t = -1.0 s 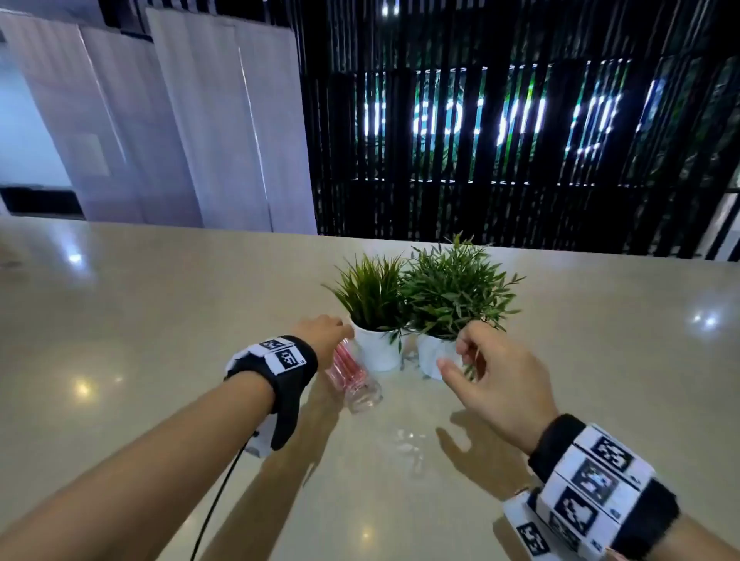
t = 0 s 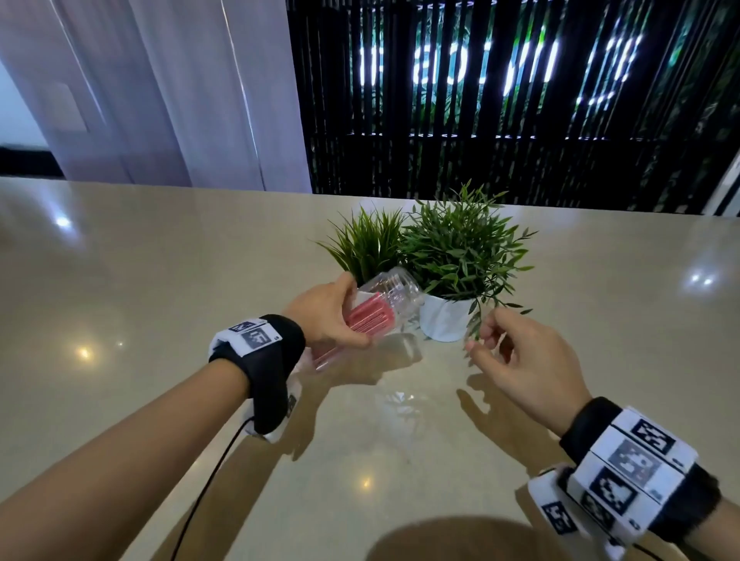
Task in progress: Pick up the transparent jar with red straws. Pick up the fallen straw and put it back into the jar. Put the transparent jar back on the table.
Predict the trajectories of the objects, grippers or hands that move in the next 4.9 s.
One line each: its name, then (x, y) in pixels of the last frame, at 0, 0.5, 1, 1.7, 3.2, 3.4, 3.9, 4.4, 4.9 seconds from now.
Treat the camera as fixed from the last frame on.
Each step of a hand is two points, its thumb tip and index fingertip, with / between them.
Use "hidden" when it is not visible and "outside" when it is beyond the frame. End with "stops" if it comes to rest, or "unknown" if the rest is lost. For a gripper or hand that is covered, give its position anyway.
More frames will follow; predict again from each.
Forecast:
transparent jar with red straws: (364, 319) (479, 369) (543, 402) (574, 419) (579, 411) (592, 410) (614, 400) (580, 315) (573, 329)
single red straw: hidden (647, 516) (642, 516) outside hidden hidden hidden hidden hidden
left hand: (375, 346)/(361, 302) (532, 381)/(494, 326) (604, 412)/(552, 359) (640, 430)/(574, 381) (648, 427)/(576, 372) (662, 427)/(595, 370) (680, 410)/(606, 345) (607, 320)/(572, 273) (585, 337)/(563, 296)
right hand: (469, 345)/(484, 346) (614, 488)/(607, 490) (645, 501)/(647, 516) outside (671, 363)/(676, 324) (672, 375)/(676, 345) (672, 366)/(697, 321) (614, 280)/(587, 272) (608, 305)/(585, 291)

